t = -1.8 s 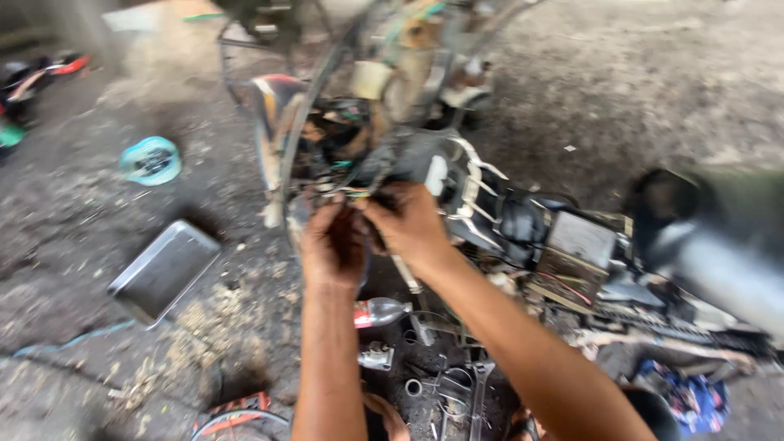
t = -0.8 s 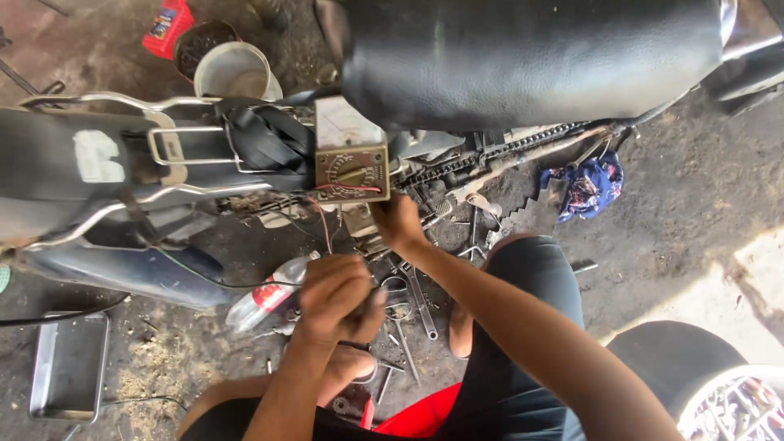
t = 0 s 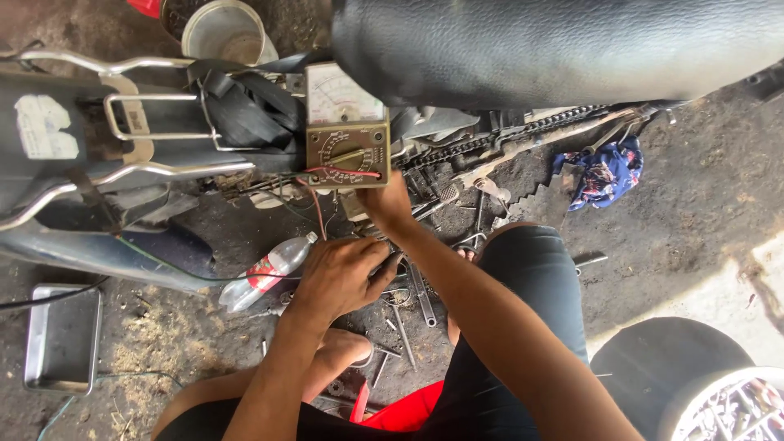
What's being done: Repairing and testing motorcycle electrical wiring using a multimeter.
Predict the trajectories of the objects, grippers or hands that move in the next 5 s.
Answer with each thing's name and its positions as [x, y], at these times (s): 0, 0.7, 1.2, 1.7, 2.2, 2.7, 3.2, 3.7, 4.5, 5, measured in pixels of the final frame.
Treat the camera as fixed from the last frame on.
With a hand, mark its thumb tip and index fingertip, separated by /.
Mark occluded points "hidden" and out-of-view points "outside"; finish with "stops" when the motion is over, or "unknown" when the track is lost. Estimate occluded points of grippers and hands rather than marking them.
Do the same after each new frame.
long green wire: [208, 276] [198, 281] [204, 278] [201, 297] [204, 296] [215, 291] [214, 282] [211, 280] [211, 284] [212, 287]
left hand: [393, 265]/[376, 260] [378, 262]/[363, 259] [367, 210]/[356, 189] [357, 186]/[356, 189] [345, 192]/[351, 193] [366, 210]/[373, 213] [354, 199]/[354, 190] [356, 198]/[347, 189] [336, 214]/[340, 209] [362, 217]/[364, 212]
right hand: [356, 175]/[355, 179] [364, 174]/[368, 183] [366, 174]/[364, 179] [365, 185]/[362, 180] [362, 186]/[363, 175] [350, 188]/[351, 179] [372, 188]/[360, 185] [356, 198]/[352, 184] [389, 178]/[389, 187] [366, 179]/[364, 171]

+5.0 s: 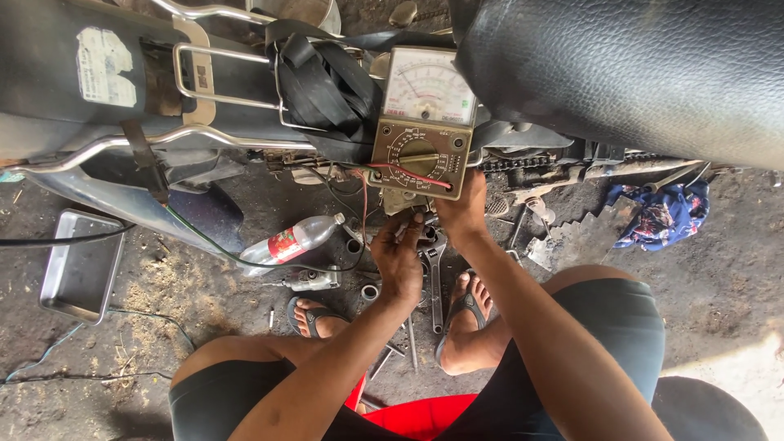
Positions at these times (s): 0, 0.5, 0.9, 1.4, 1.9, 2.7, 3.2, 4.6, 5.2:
metal scissors: hidden hidden hidden hidden hidden hidden [454, 283] [466, 187] [466, 185]
long green wire: [251, 263] [258, 263] [253, 260] [268, 257] [260, 255] [259, 243] [272, 230] [267, 236] [269, 238]
left hand: [418, 219]/[420, 212] [399, 200]/[407, 192] [434, 203]/[436, 192] [447, 198]/[448, 188] [406, 193]/[409, 185] [433, 188]/[429, 175] [432, 186]/[426, 183] [434, 185]/[431, 187] [424, 187]/[429, 182]
right hand: [429, 177]/[428, 168] [428, 179]/[430, 163] [464, 177]/[454, 182] [413, 267]/[416, 274] [427, 289]/[429, 270] [451, 279]/[445, 265] [506, 256]/[496, 246] [497, 203]/[508, 168] [480, 201]/[506, 174]

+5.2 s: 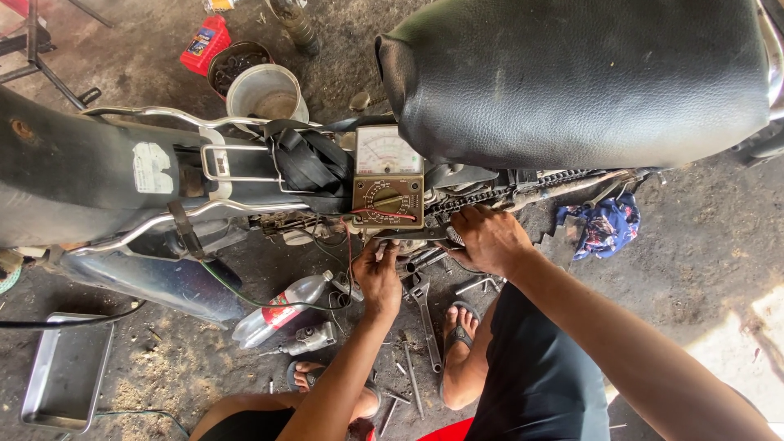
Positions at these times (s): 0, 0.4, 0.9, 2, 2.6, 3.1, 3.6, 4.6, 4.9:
metal scissors: [429, 235] [428, 233] [426, 232] [451, 223] [476, 220] [472, 222] [469, 221] [510, 270] [520, 282]
long green wire: [270, 305] [265, 306] [267, 304] [268, 301] [256, 304] [252, 309] [245, 311] [243, 333] [252, 320]
left hand: [395, 242]/[398, 237] [388, 239]/[393, 236] [388, 237]/[393, 232] [381, 238]/[383, 234] [404, 234]/[405, 231] [400, 236]/[400, 228] [396, 236]/[392, 237] [403, 247]/[404, 239] [402, 256]/[398, 254]
right hand: [442, 246]/[459, 222] [448, 249]/[456, 220] [447, 248]/[457, 218] [448, 231]/[474, 220] [486, 240]/[515, 234] [484, 242]/[509, 230] [481, 240]/[508, 230] [531, 311]/[528, 311] [529, 286]/[534, 281]

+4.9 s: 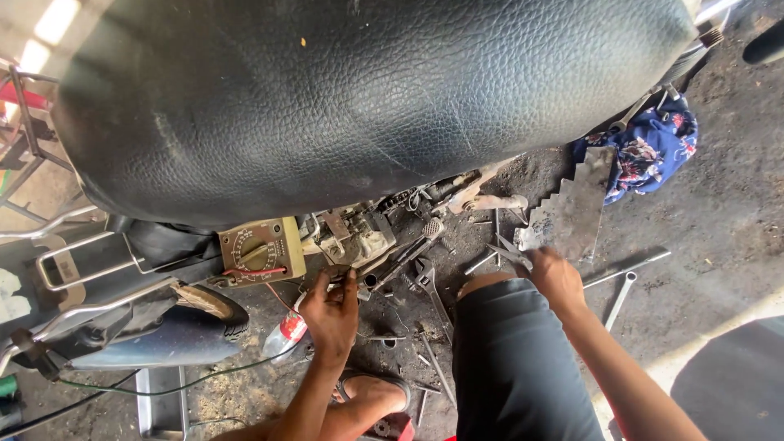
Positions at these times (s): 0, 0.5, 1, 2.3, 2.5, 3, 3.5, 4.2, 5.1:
metal scissors: [516, 256] [499, 257] stops
long green wire: [190, 383] [187, 379] [178, 393] [173, 390] [173, 390] [181, 391] stops
left hand: [350, 273]/[348, 271] [353, 286]/[348, 277] [345, 288]/[339, 281] [303, 254]/[299, 253] [308, 245]/[299, 244] [312, 256]/[305, 247] [333, 252]/[314, 244] [313, 260]/[317, 249] [328, 259]/[309, 245]
right hand: [520, 263]/[528, 255] [329, 234]/[341, 245] [324, 246]/[338, 244] [315, 229]/[321, 224] [315, 228]/[317, 233] [321, 231]/[324, 219] [319, 226]/[316, 208] [315, 245]/[329, 197] [315, 235]/[317, 198]

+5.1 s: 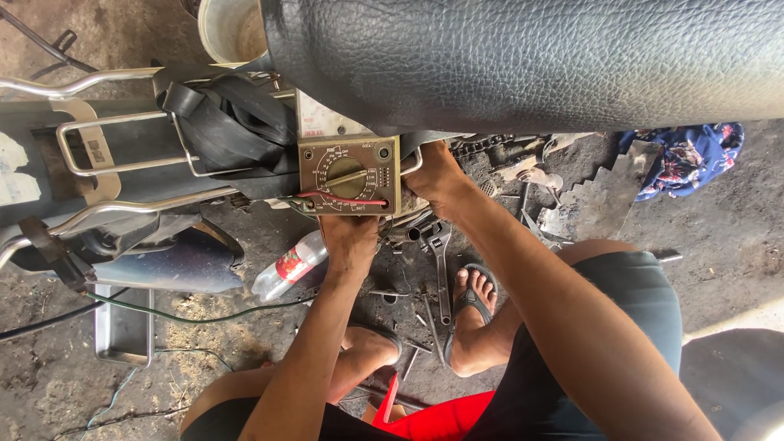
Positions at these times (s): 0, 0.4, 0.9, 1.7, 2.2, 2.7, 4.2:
long green wire: [208, 321] [209, 320] [209, 318] [196, 325] stops
left hand: [383, 200]/[364, 180] [338, 196]/[343, 178] [387, 203]/[374, 189] [362, 196]/[357, 185] [364, 185]/[355, 178] [365, 200]/[360, 188] [375, 200]/[354, 183]
right hand: [381, 168]/[387, 126] [381, 168]/[383, 139] [395, 180]/[399, 172] [391, 187]/[384, 187] [391, 183]/[382, 186] [390, 181]/[380, 186] [394, 187]/[387, 180]

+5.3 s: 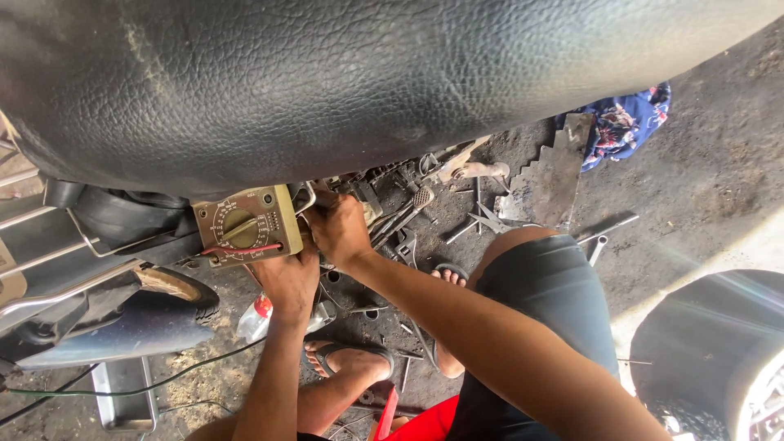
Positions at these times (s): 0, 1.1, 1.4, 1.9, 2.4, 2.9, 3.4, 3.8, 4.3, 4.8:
long green wire: [147, 388] [242, 347] [246, 348] [237, 342] [141, 374] stops
small black electrical component: hidden [485, 125] [478, 125] [458, 157] [428, 179] [437, 168] [435, 183] [373, 265] hidden hidden
left hand: [301, 231]/[294, 223] [352, 258]/[351, 241] [354, 260]/[357, 239] [371, 253]/[372, 235] [391, 290]/[385, 268] [269, 336]/[283, 299] outside [206, 438]/[193, 416] outside/[105, 423] outside/[73, 439]
right hand: [306, 208]/[298, 207] [465, 112]/[471, 103] [453, 111]/[464, 116] [446, 145]/[460, 134] [400, 189]/[424, 173] [414, 173]/[434, 154] [423, 178]/[442, 155] [358, 279]/[370, 272] [389, 304]/[388, 295] [369, 280]/[377, 265]

